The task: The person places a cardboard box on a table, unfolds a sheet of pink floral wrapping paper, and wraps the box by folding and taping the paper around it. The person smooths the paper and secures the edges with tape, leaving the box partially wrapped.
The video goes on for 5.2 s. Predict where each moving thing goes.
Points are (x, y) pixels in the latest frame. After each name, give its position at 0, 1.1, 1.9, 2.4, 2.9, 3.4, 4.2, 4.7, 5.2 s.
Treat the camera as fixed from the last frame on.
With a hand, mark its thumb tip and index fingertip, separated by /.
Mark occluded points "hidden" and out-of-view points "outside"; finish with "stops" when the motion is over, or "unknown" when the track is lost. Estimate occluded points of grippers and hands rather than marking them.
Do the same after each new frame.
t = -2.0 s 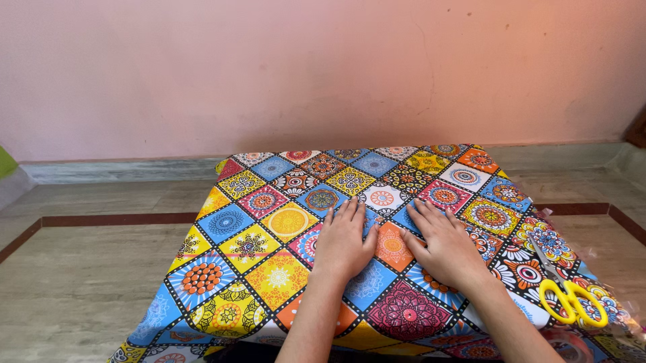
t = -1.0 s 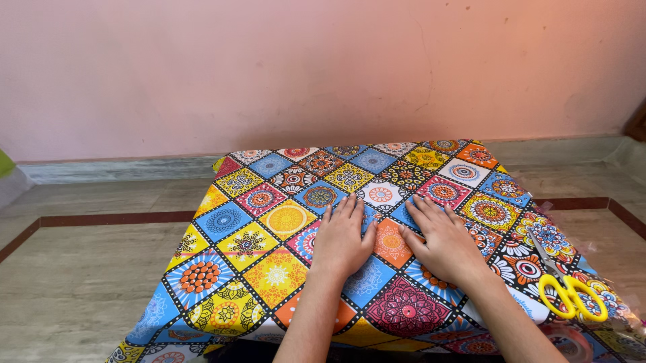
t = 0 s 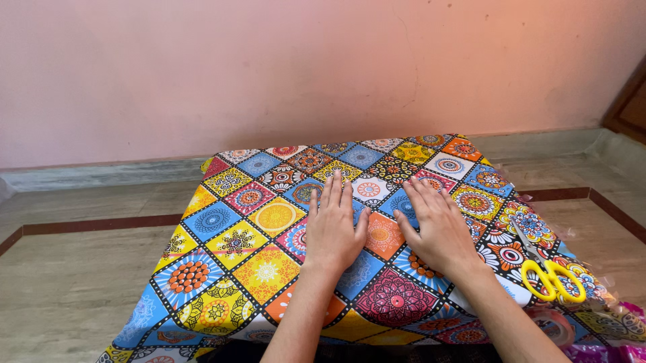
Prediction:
brown cardboard box: hidden outside outside outside outside outside outside (460, 191) (379, 193)
left hand: (367, 210)/(344, 179) (638, 264)/(603, 198) outside outside outside outside (542, 204)/(515, 185) (385, 202)/(353, 165) (318, 213)/(292, 179)
right hand: (396, 214)/(408, 180) outside unknown

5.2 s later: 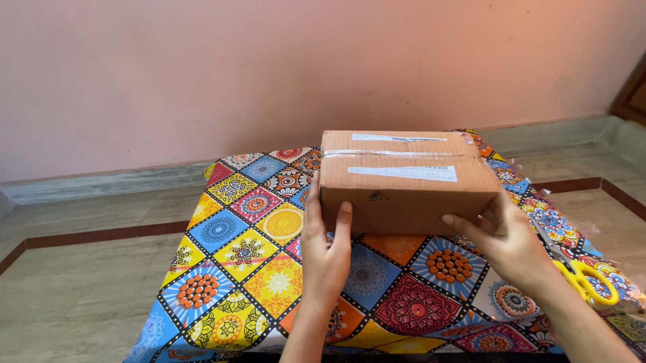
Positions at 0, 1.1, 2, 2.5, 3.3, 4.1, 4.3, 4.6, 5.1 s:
brown cardboard box: (406, 182) (371, 173) stops
left hand: (345, 203)/(315, 170) (327, 199)/(280, 173) (619, 254)/(578, 172) outside outside outside outside outside outside
right hand: (450, 219)/(462, 177) (436, 211)/(475, 155) outside outside outside outside outside outside outside

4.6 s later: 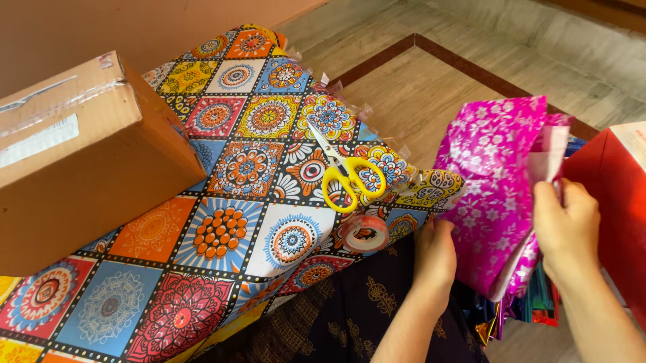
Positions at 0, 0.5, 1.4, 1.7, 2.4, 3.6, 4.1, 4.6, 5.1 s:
brown cardboard box: (86, 161) (86, 161) (86, 161) (86, 161) (51, 175) outside outside outside outside
pink floral wrapping paper: (497, 192) (625, 173) hidden hidden outside outside outside outside outside
left hand: (447, 223)/(450, 216) (495, 245)/(487, 232) (251, 216)/(255, 181) outside/(10, 224) outside outside outside (114, 280)/outside (56, 202)/(100, 207)
right hand: (542, 190)/(539, 208) outside/(629, 139) (371, 143)/(363, 115) (276, 140)/(266, 127) (196, 121)/(186, 124) outside (75, 144)/(81, 149) (152, 142)/(163, 140) (181, 134)/(192, 113)

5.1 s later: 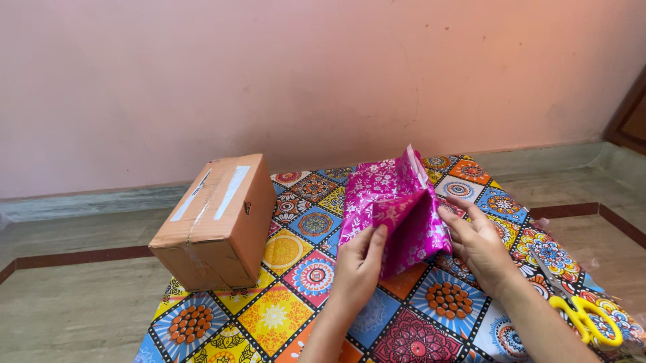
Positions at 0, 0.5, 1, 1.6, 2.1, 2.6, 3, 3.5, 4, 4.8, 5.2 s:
pink floral wrapping paper: (394, 210) (363, 212) (377, 206) (391, 210) (397, 205) (398, 205) (403, 208) (415, 216) (414, 203) (391, 198) (356, 217)
left hand: (383, 228)/(387, 238) (280, 230)/(283, 221) (339, 236)/(301, 212) (360, 242)/(340, 216) (370, 227)/(352, 207) (367, 237)/(370, 225) (366, 238)/(370, 226) (365, 240)/(368, 223) (471, 263)/(430, 210) (356, 198)/(356, 189) (284, 242)/(269, 230)
right hand: (448, 213)/(445, 199) (455, 227)/(455, 207) (463, 221)/(459, 209) (450, 235)/(466, 218) (430, 248)/(443, 223) (424, 269)/(401, 255) (383, 286)/(392, 278) (382, 308)/(382, 299) (388, 311)/(381, 273) (383, 290)/(381, 250) (382, 285)/(387, 245)

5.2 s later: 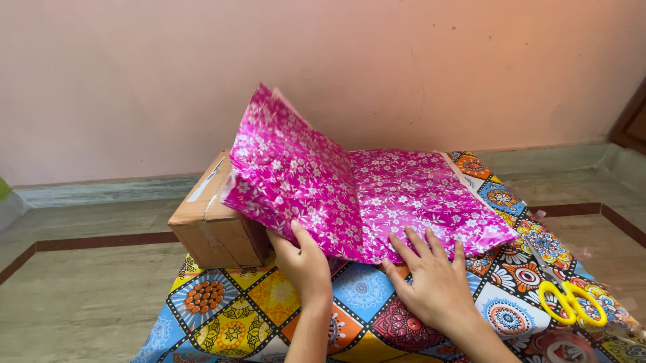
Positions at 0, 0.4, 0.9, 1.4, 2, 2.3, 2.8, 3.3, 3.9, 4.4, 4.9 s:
pink floral wrapping paper: (361, 202) (365, 193) (372, 173) (369, 172) (368, 178) (366, 179) (367, 177) (375, 174) (376, 167) (380, 176) (382, 200)
left hand: (294, 223)/(279, 213) (317, 227)/(321, 244) (352, 213)/(337, 243) (349, 216)/(339, 199) (350, 214)/(337, 197) (350, 213)/(336, 196) (349, 214)/(336, 198) (350, 216)/(338, 198) (342, 202)/(336, 198) (401, 215)/(376, 186) (360, 209)/(361, 211)
right hand: (386, 267)/(391, 230) (392, 239)/(396, 211) (350, 232)/(354, 202) (376, 203)/(384, 179) (430, 165)/(455, 142) (431, 168)/(458, 145) (435, 140)/(447, 133) (433, 163)/(429, 158) (446, 237)/(393, 203) (444, 276)/(422, 256) (406, 184)/(404, 189)

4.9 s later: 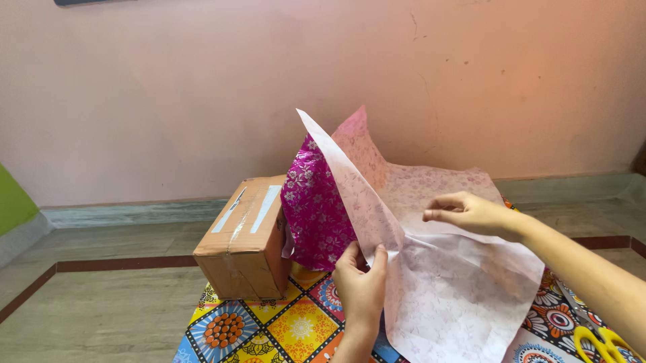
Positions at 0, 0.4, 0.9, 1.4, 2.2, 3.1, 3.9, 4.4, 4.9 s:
pink floral wrapping paper: (402, 234) (396, 227) (396, 229) (400, 232) (400, 230) (398, 221) (386, 211) (390, 214) (396, 227)
left hand: (380, 244)/(380, 246) (365, 258)/(368, 247) (369, 269)/(366, 256) (371, 268)/(368, 255) (379, 285)/(365, 263) (383, 283)/(370, 265) (374, 278)/(370, 266) (377, 269)/(378, 260) (337, 264)/(351, 259)
right hand: (427, 218)/(424, 221) (391, 218)/(394, 199) (384, 223)/(397, 191) (384, 217)/(390, 191) (357, 213)/(373, 175) (371, 162)/(372, 160) (345, 182)/(350, 158) (361, 188)/(359, 184) (360, 207)/(359, 206)

